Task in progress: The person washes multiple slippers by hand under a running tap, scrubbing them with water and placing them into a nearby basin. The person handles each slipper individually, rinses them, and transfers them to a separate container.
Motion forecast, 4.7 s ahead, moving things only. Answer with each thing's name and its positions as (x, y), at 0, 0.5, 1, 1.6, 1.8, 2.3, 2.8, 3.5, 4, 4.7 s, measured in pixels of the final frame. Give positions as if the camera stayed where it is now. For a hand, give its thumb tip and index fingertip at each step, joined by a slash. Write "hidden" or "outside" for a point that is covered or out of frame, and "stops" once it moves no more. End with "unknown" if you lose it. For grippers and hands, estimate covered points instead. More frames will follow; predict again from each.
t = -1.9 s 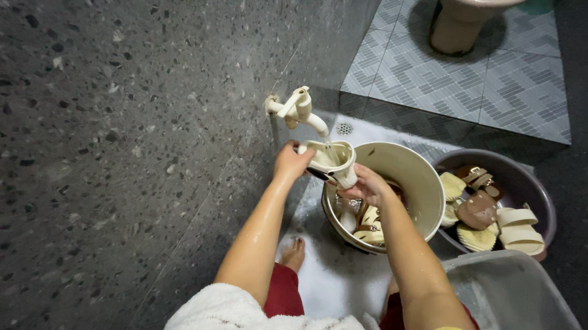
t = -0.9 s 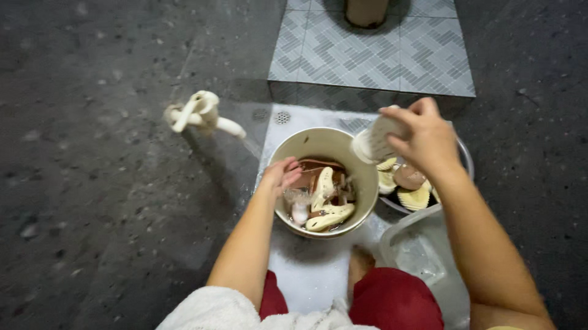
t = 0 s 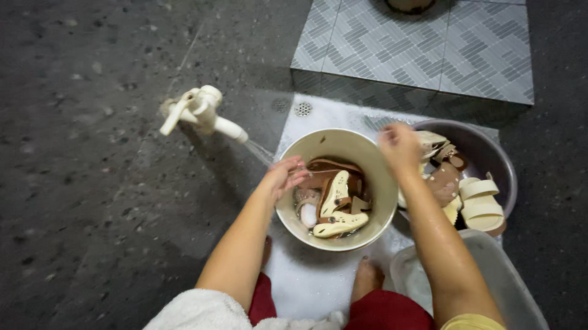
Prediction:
cream ribbed clog with brown strap: (335, 193) (328, 191) (290, 162) (287, 168) (301, 169) (376, 161) (373, 154) stops
brown sandal with gold buckle: (450, 156) (450, 156) (450, 156) (450, 156) (450, 156) (445, 154) (445, 160) (453, 158) (478, 158) (463, 154)
left hand: (294, 163)/(299, 158) (295, 167)/(296, 161) (263, 155)/(278, 157) (265, 171)/(273, 159) (289, 172)/(289, 160) (371, 172)/(381, 138) (371, 162)/(381, 130) stops
right hand: (384, 139)/(386, 133) (319, 186)/(338, 165) (275, 180)/(259, 169) (315, 165)/(312, 157) (344, 159)/(345, 154) (453, 158)/(449, 152) (436, 157)/(439, 154) (459, 164)/(454, 164) (506, 167)/(486, 160) (437, 159)/(456, 154)

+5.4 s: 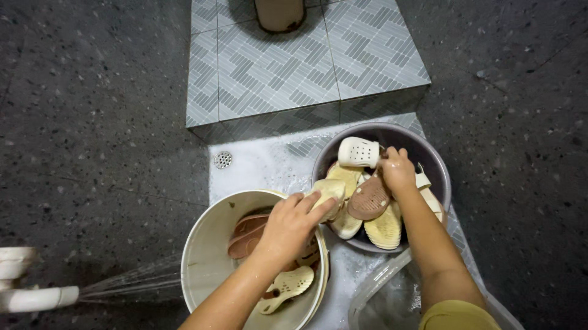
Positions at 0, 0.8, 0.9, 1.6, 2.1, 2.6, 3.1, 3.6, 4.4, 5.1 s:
white clog with black trim: (359, 152) (364, 150) (369, 154) (371, 158) (358, 148) stops
cream ribbed clog with brown strap: (327, 197) (334, 194) (336, 193) (307, 217) (208, 316) outside outside (200, 236) (196, 256) (196, 249)
brown sandal with gold buckle: (390, 158) (400, 171) stops
left hand: (310, 221)/(332, 197) (310, 224)/(335, 202) (309, 223)/(332, 202) (283, 242)/(304, 215) outside/(211, 303) outside outside/(133, 301) (203, 238)/(191, 218) (183, 244)/(193, 241) (186, 236)/(198, 224)
right hand: (382, 167)/(378, 165) (337, 157)/(330, 150) (345, 159)/(343, 152) (363, 181)/(362, 159) (311, 254)/(322, 236) unknown

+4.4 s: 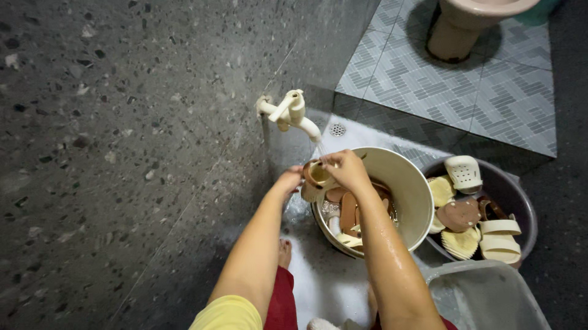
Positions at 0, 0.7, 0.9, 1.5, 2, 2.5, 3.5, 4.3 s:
cream ribbed clog with brown strap: (316, 179) (333, 169) (329, 167) (326, 177) (325, 176) (343, 172) (319, 172) (311, 169)
left hand: (305, 167)/(307, 171) (325, 159)/(327, 158) (312, 149)/(326, 155) (316, 166)/(308, 158) (319, 159)/(315, 148) (320, 159)/(322, 155) (301, 154)/(307, 160) (287, 156)/(294, 162)
right hand: (324, 167)/(324, 159) (347, 157)/(343, 146) (343, 158)/(340, 146) (344, 181)/(349, 171) (334, 187)/(326, 156) (355, 158)/(356, 142) (340, 169)/(332, 174) (331, 159)/(336, 148)

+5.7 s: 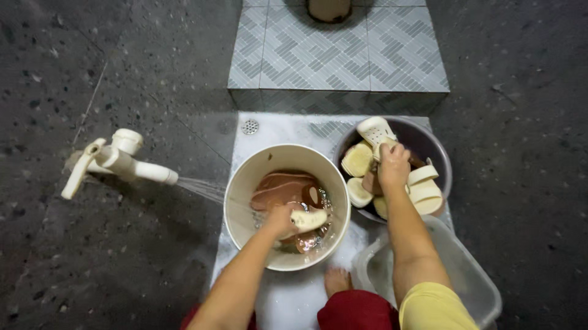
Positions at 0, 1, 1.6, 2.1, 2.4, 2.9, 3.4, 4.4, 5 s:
cream ribbed clog with brown strap: (385, 149) (370, 153) stops
cream ribbed clog with brown strap: (307, 220) (212, 223) (209, 209) (183, 209) (224, 229) (212, 208) (205, 201) (293, 184) (421, 175)
left hand: (297, 232)/(294, 209) (235, 209)/(232, 181) (219, 201)/(207, 186) (251, 207)/(251, 182) (227, 199)/(226, 177) (211, 190)/(205, 186) (201, 185)/(205, 178) (291, 196)/(292, 194) (314, 222)/(316, 211)
right hand: (385, 159)/(383, 150) (243, 177)/(244, 165) (248, 184)/(250, 170) (258, 176)/(242, 178) (250, 193)/(250, 190) (251, 186)/(241, 187) (242, 185)/(236, 179) (310, 193)/(303, 166) (409, 176)/(410, 159)

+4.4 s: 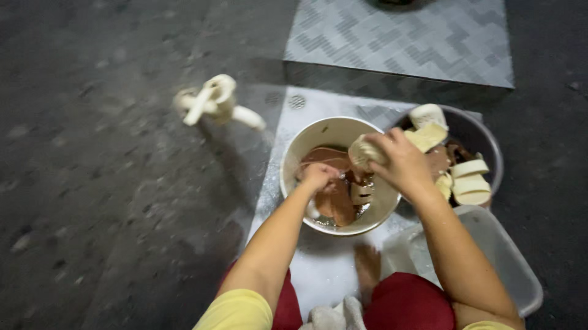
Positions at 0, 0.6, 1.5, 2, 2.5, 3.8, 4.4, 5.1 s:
cream ribbed clog with brown strap: (367, 152) (474, 172) (457, 186) stops
brown sandal with gold buckle: (361, 191) (367, 179) (356, 192) (293, 171) (274, 176) (285, 160) (297, 152) (367, 169)
left hand: (335, 175)/(336, 174) (352, 204)/(355, 195) (339, 188)/(340, 185) (305, 185)/(304, 173) (282, 176)/(272, 153) (279, 155)/(278, 145) (276, 148)/(285, 152) (345, 164)/(345, 173)
right hand: (372, 167)/(369, 141) (460, 172)/(464, 155) (365, 167)/(369, 155) (290, 149)/(297, 145) (307, 145)/(307, 150) (312, 152)/(307, 142) (316, 143)/(315, 125) (380, 168)/(375, 147)

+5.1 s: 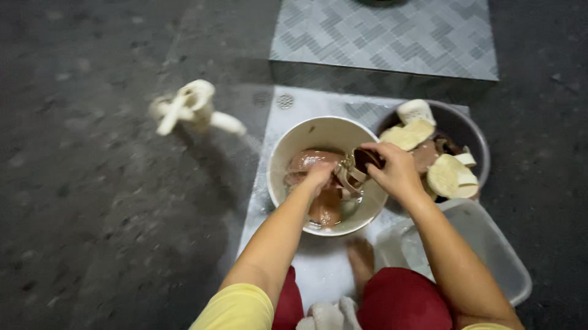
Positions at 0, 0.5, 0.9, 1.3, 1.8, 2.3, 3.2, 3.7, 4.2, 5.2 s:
brown sandal with gold buckle: (356, 168) (473, 143) (449, 131) (446, 132) (452, 132) stops
tan ankle-strap sandal: (326, 207) (315, 199) (339, 184) (319, 148) (276, 160) (292, 161) (256, 168) (282, 154) (355, 141) (448, 153)
left hand: (337, 162)/(337, 171) (341, 200)/(336, 194) (329, 181)/(333, 173) (300, 157)/(298, 144) (261, 167)/(253, 151) (250, 159)/(264, 148) (223, 165)/(232, 159) (257, 172)/(259, 165) (315, 167)/(314, 163) (345, 199)/(344, 187)
right hand: (370, 166)/(365, 145) (487, 149)/(494, 134) (457, 134)/(458, 123) (433, 143)/(457, 119) (286, 144)/(287, 123) (257, 167)/(253, 145) (289, 143)/(292, 136) (311, 133)/(302, 104) (392, 130)/(385, 108) (425, 172)/(426, 160)

